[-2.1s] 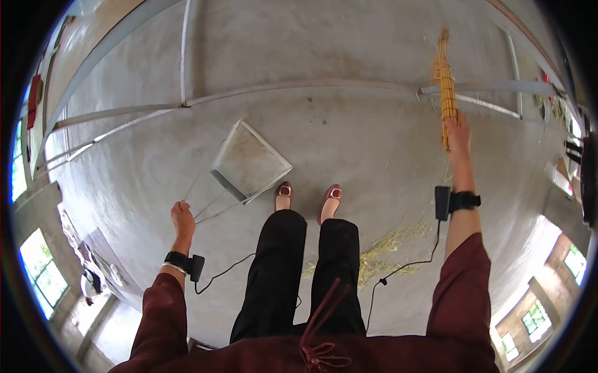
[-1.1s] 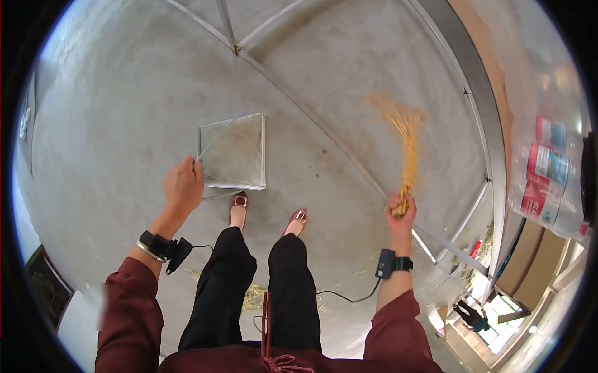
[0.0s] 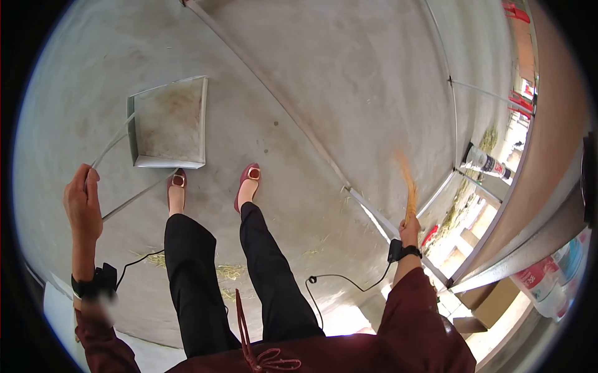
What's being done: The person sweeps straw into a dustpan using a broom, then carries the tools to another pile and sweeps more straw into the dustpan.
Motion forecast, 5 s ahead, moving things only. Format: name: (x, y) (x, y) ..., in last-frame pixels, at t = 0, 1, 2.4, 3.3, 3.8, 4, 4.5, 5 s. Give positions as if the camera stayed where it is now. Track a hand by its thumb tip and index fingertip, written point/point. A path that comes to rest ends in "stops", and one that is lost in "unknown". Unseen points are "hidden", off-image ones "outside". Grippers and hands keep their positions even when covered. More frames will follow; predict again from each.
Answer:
yellow straw broom: (410, 191) (354, 145) (342, 263) (331, 296) (295, 276) (301, 301) (285, 310) (219, 343)
metal dustpan with wire handle: (168, 126) (178, 157) (219, 187) (225, 198) (222, 208) (238, 234) (276, 272) (296, 285)
left hand: (90, 169)/(91, 183) (96, 172)/(98, 181) (148, 210)/(137, 208) (163, 222)/(150, 220) (151, 213)/(142, 215) (188, 235)/(178, 240) (285, 286)/(272, 287) (332, 292)/(324, 292)
right hand: (410, 210)/(409, 209) (348, 222)/(353, 211) (323, 295)/(327, 291) (310, 319)/(313, 317) (277, 307)/(283, 301) (281, 324)/(285, 321) (264, 331)/(270, 328) (193, 351)/(190, 352)

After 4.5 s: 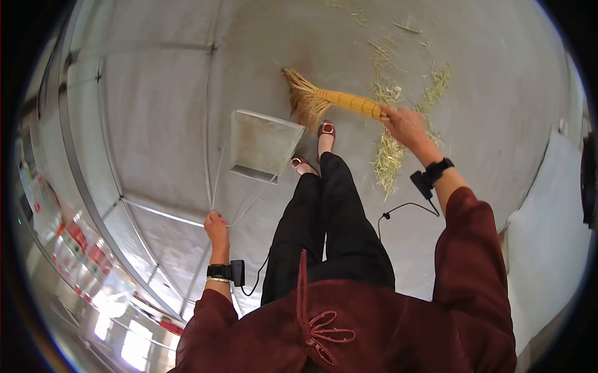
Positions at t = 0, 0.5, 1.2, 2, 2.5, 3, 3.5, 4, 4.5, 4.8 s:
yellow straw broom: (329, 97) (467, 155) (406, 164) (394, 148) (420, 138) (420, 171) (458, 136) (448, 152) (467, 176) (467, 185)
metal dustpan with wire handle: (263, 146) (283, 95) (315, 77) (311, 64) (313, 70) (313, 77) (312, 78) (333, 80) (355, 77) (361, 68)
pile of loose straw: (397, 131) (397, 131) (408, 125) (434, 42) stops
left hand: (213, 212)/(221, 216) (206, 138)/(212, 145) (239, 68)/(235, 78) (243, 58)/(238, 68) (240, 61)/(235, 69) (236, 61)/(230, 71) (234, 63)/(229, 72) (281, 62)/(272, 68) (317, 63)/(304, 65) (323, 66)/(311, 70)
right hand: (390, 119)/(386, 104) (439, 216)/(446, 216) (389, 166)/(391, 167) (370, 161)/(375, 160) (385, 188)/(403, 180) (409, 156)/(409, 161) (430, 176)/(447, 170) (427, 150)/(433, 153) (443, 200)/(455, 197) (458, 184)/(457, 186)

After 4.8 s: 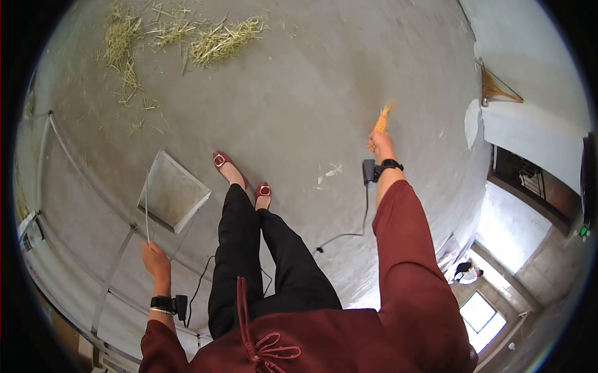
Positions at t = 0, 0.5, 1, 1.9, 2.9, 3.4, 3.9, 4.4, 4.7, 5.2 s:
yellow straw broom: (382, 121) (237, 30) (375, 65) outside (194, 43) (164, 35) (108, 35) (120, 102) (107, 86) (106, 121)
metal dustpan with wire handle: (172, 192) (156, 181) (151, 173) (148, 159) (118, 188) (116, 202) (118, 207) (119, 208) (117, 211) (122, 225)
pile of loose straw: (207, 41) (193, 32) (197, 37) (197, 37) (197, 37) (197, 37) (118, 32) (84, 53) (68, 69) (123, 34)
left hand: (151, 242)/(153, 247) (145, 237)/(148, 243) (143, 228)/(146, 235) (147, 211)/(149, 220) (133, 229)/(137, 236) (131, 239)/(135, 245) (132, 244)/(136, 250) (132, 244)/(136, 251) (131, 245)/(134, 252) (142, 258)/(147, 264)
right hand: (369, 134)/(372, 134) (264, 95)/(271, 65) (364, 74)/(366, 74) (353, 5)/(358, 3) (193, 68)/(199, 57) (179, 69)/(185, 53) (130, 55)/(135, 39) (130, 118)/(132, 108) (136, 119)/(140, 98) (109, 80)/(109, 79)

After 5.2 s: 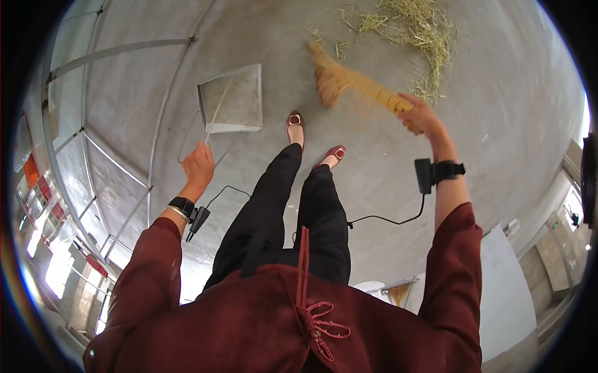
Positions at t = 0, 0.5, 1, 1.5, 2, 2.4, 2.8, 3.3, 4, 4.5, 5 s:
yellow straw broom: (355, 84) (299, 81) outside (260, 3) outside outside outside outside (143, 0) outside outside
metal dustpan with wire handle: (231, 101) (217, 106) (231, 114) (222, 79) (200, 71) (194, 67) (192, 68) (189, 65) (189, 65) (184, 64) (190, 62)
left hand: (209, 147)/(204, 152) (185, 157)/(183, 163) (175, 174)/(180, 183) (166, 167)/(175, 173) (161, 139)/(169, 144) (163, 127)/(171, 133) (160, 125)/(169, 132) (158, 127)/(166, 133) stops
right hand: (402, 115)/(399, 95) (345, 132)/(345, 104) (427, 44)/(426, 24) (301, 25)/(299, 15) outside outside outside outside outside outside outside

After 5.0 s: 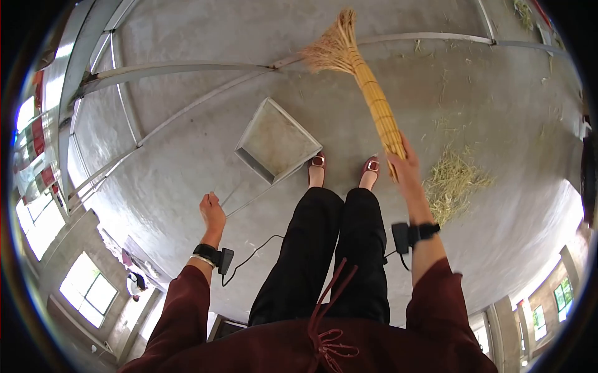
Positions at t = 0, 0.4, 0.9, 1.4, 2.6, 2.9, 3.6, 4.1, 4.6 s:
yellow straw broom: (364, 79) (336, 97) (460, 119) (478, 135) (416, 19) (349, 3) (443, 76) (491, 206) (424, 298)
metal dustpan with wire handle: (275, 142) (281, 144) (284, 144) (289, 146) (283, 140) (282, 139) (290, 145) (297, 159) (361, 160)
left hand: (212, 191)/(215, 201) (211, 193)/(215, 203) (211, 192)/(215, 201) (212, 192)/(216, 201) (210, 194)/(213, 202) (208, 193)/(213, 203) (211, 192)/(215, 201) (222, 187)/(225, 195) (287, 159)/(279, 166)
right hand: (390, 156)/(396, 133) (376, 159)/(378, 138) (446, 197)/(458, 185) (469, 186)/(473, 177) (430, 63)/(429, 46) (366, 31)/(365, 25) (455, 144)/(457, 129) (462, 260)/(468, 251) (411, 303)/(410, 303)

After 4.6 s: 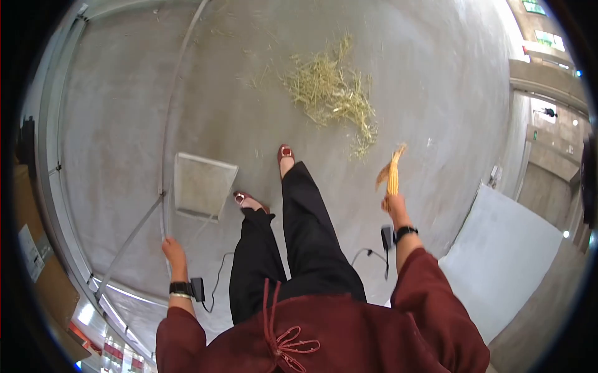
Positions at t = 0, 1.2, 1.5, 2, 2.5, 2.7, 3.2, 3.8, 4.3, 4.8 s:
yellow straw broom: (392, 174) (320, 34) (407, 151) (384, 101) (396, 208) (379, 193) (383, 179) (371, 184) (377, 208) (344, 138)
metal dustpan with wire handle: (203, 187) (213, 151) (218, 152) (231, 149) (232, 156) (233, 158) (233, 161) (236, 162) (231, 159) (230, 157)
pile of loose straw: (329, 91) (289, 48) (306, 84) (306, 84) (306, 84) (306, 84) (306, 84) (306, 84) (306, 84) (291, 71)
left hand: (169, 236)/(175, 241) (159, 198)/(160, 206) (159, 199)/(160, 207) (158, 200)/(159, 210) (155, 202)/(158, 211) (154, 203)/(156, 211) (152, 201)/(156, 210) (155, 200)/(157, 209) stops
right hand: (387, 192)/(387, 193) (354, 84)/(345, 63) (401, 195)/(407, 177) (370, 123)/(380, 115) (384, 225)/(391, 217) (361, 203)/(364, 202) (364, 232)/(383, 215) (344, 190)/(353, 188) (357, 246)/(369, 233) (325, 152)/(333, 147)

